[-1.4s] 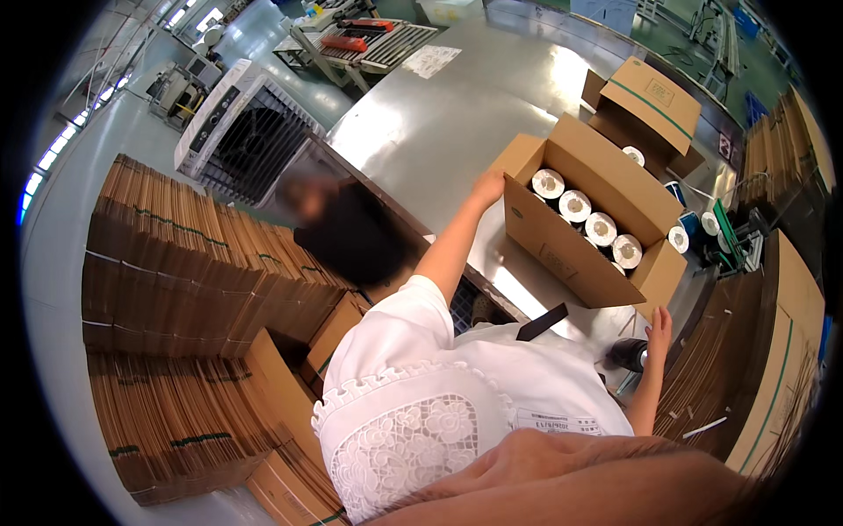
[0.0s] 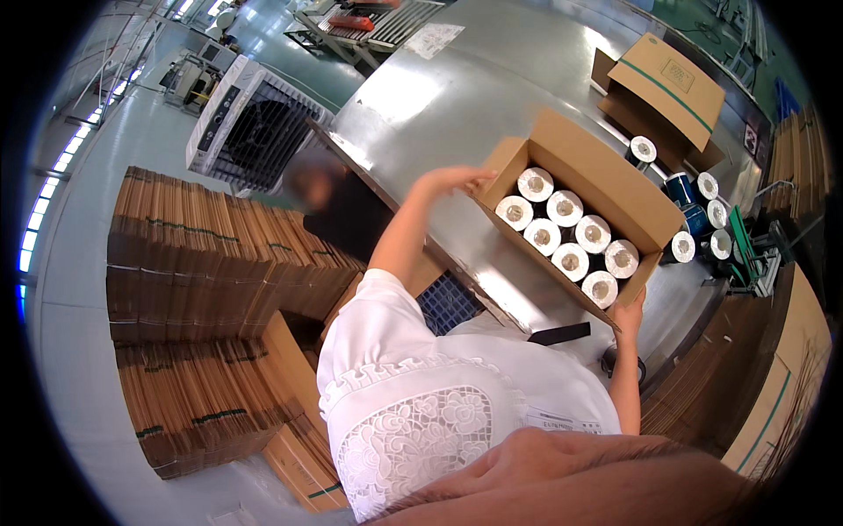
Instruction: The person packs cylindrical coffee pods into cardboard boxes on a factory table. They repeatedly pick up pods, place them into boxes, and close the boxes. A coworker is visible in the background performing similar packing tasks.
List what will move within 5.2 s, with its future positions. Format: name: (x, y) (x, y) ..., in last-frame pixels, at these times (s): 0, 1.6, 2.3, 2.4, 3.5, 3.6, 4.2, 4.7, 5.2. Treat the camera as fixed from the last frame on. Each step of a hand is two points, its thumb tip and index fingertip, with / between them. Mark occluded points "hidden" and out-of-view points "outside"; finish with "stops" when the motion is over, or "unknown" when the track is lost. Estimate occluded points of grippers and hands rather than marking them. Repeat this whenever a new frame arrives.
cardboard box of rolls: (573, 224) (565, 245) stops
pair of blue-wrapped rolls: hidden (614, 185) (584, 156) (568, 192) hidden hidden (531, 183) stops
pair of blue-wrapped rolls: (699, 246) (699, 237) (728, 245) (681, 219) hidden hidden (570, 208) stops
pair of blue-wrapped rolls: hidden (678, 194) (678, 194) (678, 194) (663, 191) (660, 188) (647, 189) (646, 191) (642, 221)
pair of blue-wrapped rolls: hidden hidden hidden hidden (679, 231) (677, 228) (668, 247) (672, 260) (728, 265)
left hand: (495, 177)/(489, 172) (627, 200)/(619, 182) (571, 126)/(578, 126) (547, 162)/(553, 162) (672, 190)/(672, 159) (670, 187)/(670, 156) (633, 195)/(647, 195) (635, 200)/(642, 195) (606, 193)/(610, 192)
right hand: (620, 300)/(640, 279) (680, 248)/(705, 248) (710, 291)/(735, 274) (662, 293)/(683, 262) (665, 228)/(678, 206) (660, 224)/(676, 203) (656, 246)/(666, 246) (663, 268)/(680, 262) (709, 300)/(736, 289)

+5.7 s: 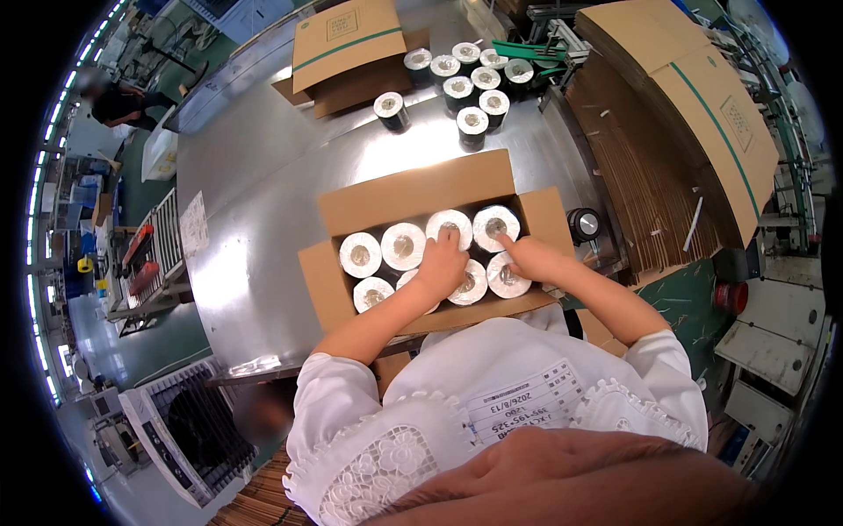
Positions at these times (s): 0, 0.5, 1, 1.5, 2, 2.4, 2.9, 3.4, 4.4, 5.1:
cardboard box of rolls: (432, 256) (434, 248) (433, 234) (394, 263) (257, 233) (207, 213) stops
pair of blue-wrapped rolls: (457, 256) (454, 236) (454, 236) hidden hidden hidden hidden hidden hidden hidden
single blue-wrapped roll: (472, 126) (472, 126) (472, 126) (472, 126) (472, 126) (457, 137) (494, 143) (514, 146) (544, 194) (570, 242)
left hand: (460, 277)/(459, 260) (350, 304)/(322, 288) (402, 223)/(386, 200) (467, 277)/(427, 239) (269, 225)/(235, 204) (457, 168)/(447, 129) (500, 184)/(479, 142) (516, 191)/(496, 146) (521, 220)/(512, 188) (527, 241)/(531, 212)
right hand: (516, 265)/(505, 236) (531, 213)/(538, 212) (507, 242)/(531, 207) (456, 246)/(469, 232) (488, 233)/(479, 236) (487, 248)/(485, 248) (495, 188)/(504, 162) (509, 195)/(513, 166) (539, 209)/(529, 188) (534, 268)/(568, 214)

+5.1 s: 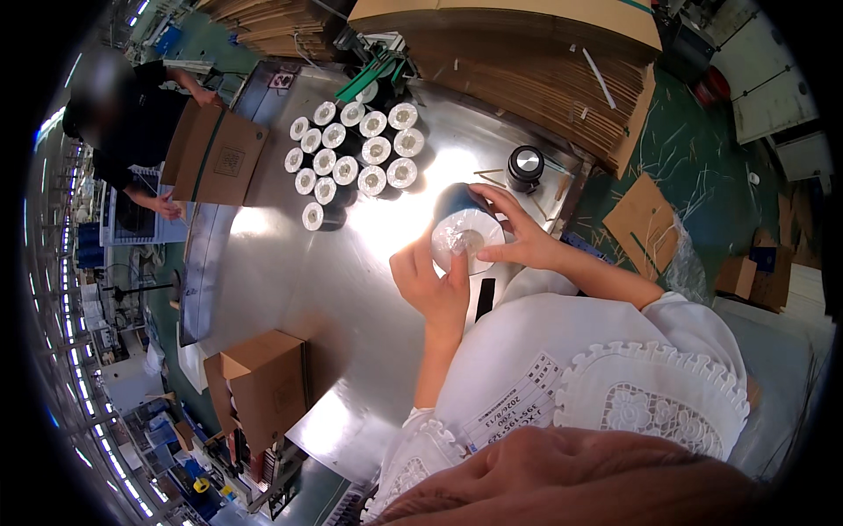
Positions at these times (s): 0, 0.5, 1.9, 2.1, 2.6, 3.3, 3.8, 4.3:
single blue-wrapped roll: (466, 230) (495, 234) (516, 244) (517, 247) (517, 257) (509, 263) (512, 269) (551, 219)
left hand: (454, 247)/(432, 226) (479, 269)/(455, 249) (524, 293)/(461, 234) (523, 295)/(460, 237) (518, 296)/(458, 250) (511, 299)/(473, 261) (504, 301)/(482, 283) (479, 268)/(460, 255)
right hand: (482, 259)/(475, 189) (501, 282)/(521, 193) (557, 263)/(531, 183) (558, 266)/(529, 183) (546, 286)/(523, 193) (532, 298)/(526, 215) (535, 301)/(531, 237) (553, 244)/(596, 208)

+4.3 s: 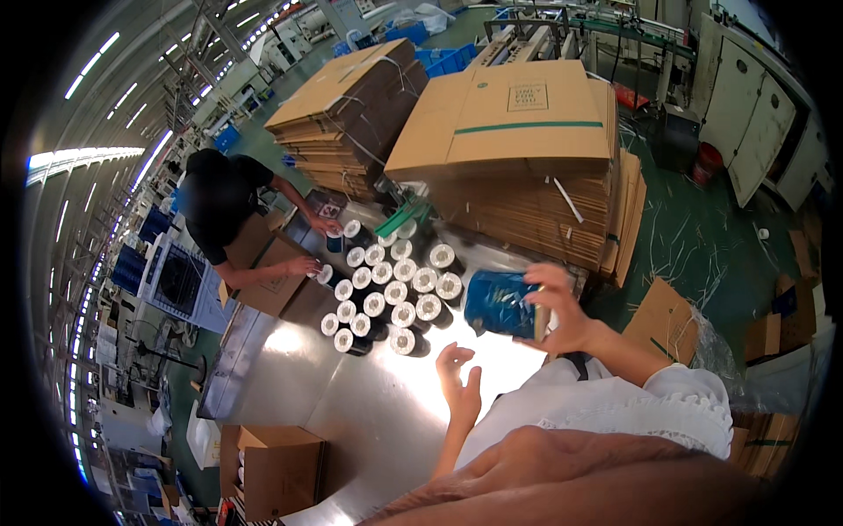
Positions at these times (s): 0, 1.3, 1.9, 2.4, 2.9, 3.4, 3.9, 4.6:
cardboard box with green stripe: (503, 118) (503, 108) (494, 150) (402, 396) (385, 412) (375, 393) (382, 376) (405, 370)
left hand: (473, 363)/(458, 353) (398, 169)/(381, 167) (391, 226)/(393, 244) (325, 496)/(325, 477) (332, 450)/(316, 448) (337, 441)/(314, 429) (377, 435)/(376, 438) (437, 429)/(433, 427)
right hand: (522, 331)/(537, 291) (582, 140)/(596, 123) (619, 128)/(623, 132) (496, 293)/(488, 285) (450, 339)/(435, 323) (452, 321)/(454, 312) (485, 294)/(465, 291) (443, 341)/(445, 345)

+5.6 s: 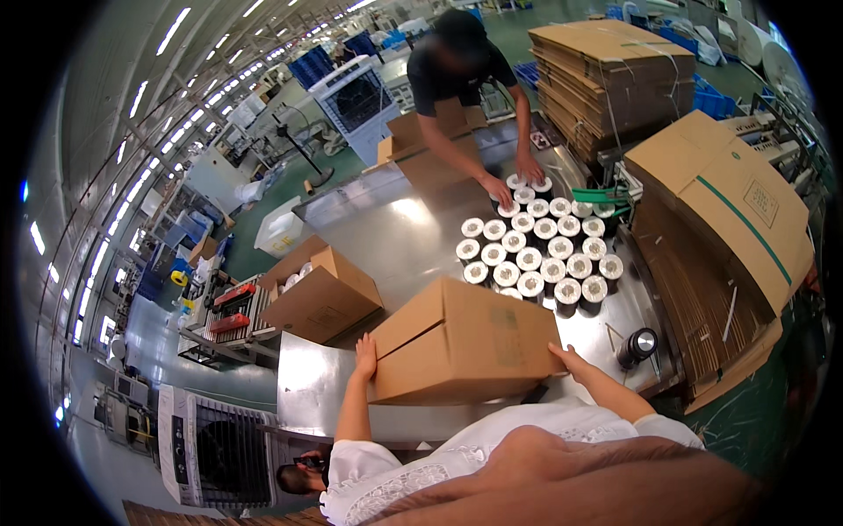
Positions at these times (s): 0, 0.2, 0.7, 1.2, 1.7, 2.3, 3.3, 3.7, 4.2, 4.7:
cardboard box with green stripe: (461, 345) (501, 348) (558, 340) (546, 362) (545, 381) (524, 383) (509, 386) stops
pair of blue-wrapped rolls: hidden hidden hidden hidden (574, 290) (574, 290) (575, 296) (575, 300) (514, 266) (480, 391)
pair of blue-wrapped rolls: hidden hidden hidden hidden (613, 284) (613, 284) (613, 284) (616, 286) (634, 278) (529, 378)
left hand: (385, 336)/(382, 329) (399, 353)/(423, 352) (479, 350)/(474, 349) (455, 364)/(452, 379) (479, 380)/(471, 375) (534, 304)/(514, 315) (570, 311)/(581, 305) (574, 312)/(577, 309) (496, 255)/(500, 254) (484, 397)/(484, 393)
right hand: (557, 344)/(565, 342) (569, 336)/(553, 330) (471, 411)/(462, 396) (655, 355)/(649, 337) (619, 357)/(623, 344) (604, 373)/(610, 359) (759, 325)/(741, 306) (613, 293)/(625, 290) (632, 290)/(643, 275) (537, 388)/(533, 374)

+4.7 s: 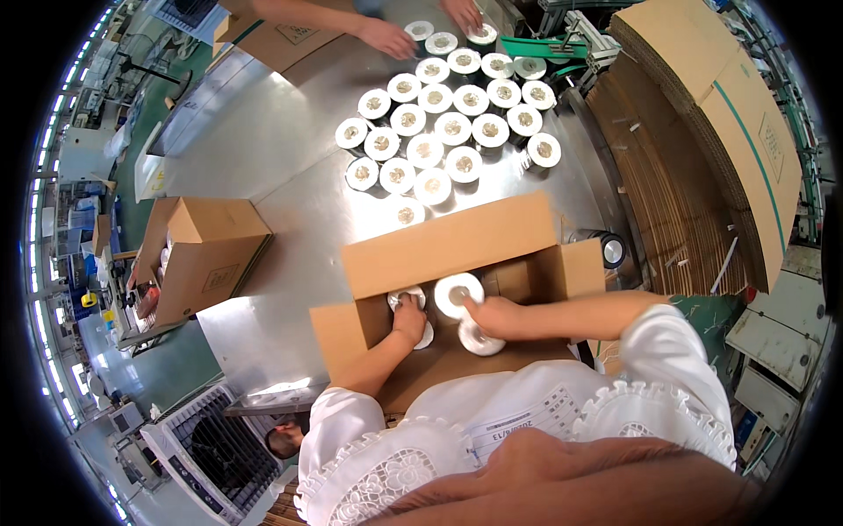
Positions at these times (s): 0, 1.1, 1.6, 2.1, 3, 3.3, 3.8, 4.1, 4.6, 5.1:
pair of blue-wrapped rolls: (470, 316) (428, 311) (428, 311) (428, 311) (428, 311) (428, 311) hidden hidden hidden hidden
pair of blue-wrapped rolls: (418, 200) (361, 189) (450, 302) (453, 301) (453, 301) (453, 301) (453, 301) (453, 301) (453, 301) hidden
pair of blue-wrapped rolls: (533, 135) (538, 154) (479, 328) (489, 287) (489, 287) (489, 287) (489, 287) (489, 287) (489, 287) hidden
pair of blue-wrapped rolls: hidden (426, 172) (426, 172) (426, 172) (341, 276) (377, 344) stops
pair of blue-wrapped rolls: hidden (476, 155) (476, 155) (476, 155) (560, 144) (455, 326) (409, 320) stops
pair of blue-wrapped rolls: hidden (370, 158) (370, 158) (370, 158) (370, 158) (370, 158) (368, 164) (375, 170) (319, 253) (447, 308)
pair of blue-wrapped rolls: hidden hidden hidden hidden (453, 158) (453, 158) (450, 161) (460, 171) (546, 123) (491, 303)
left hand: (418, 322)/(415, 315) (343, 206)/(337, 191) (471, 303)/(470, 287) (433, 229)/(435, 216) (309, 272)/(317, 262) (386, 356)/(385, 347) (351, 194)/(336, 190) (385, 154)/(366, 167) (293, 241)/(310, 230) (449, 321)/(448, 307)
right hand: (482, 323)/(473, 304) (543, 168)/(539, 145) (525, 348)/(491, 322) (511, 179)/(511, 173) (590, 193)/(591, 153) (474, 341)/(456, 309) (456, 171)/(445, 153) (470, 179)/(446, 158) (566, 144)/(562, 98) (500, 326)/(485, 293)

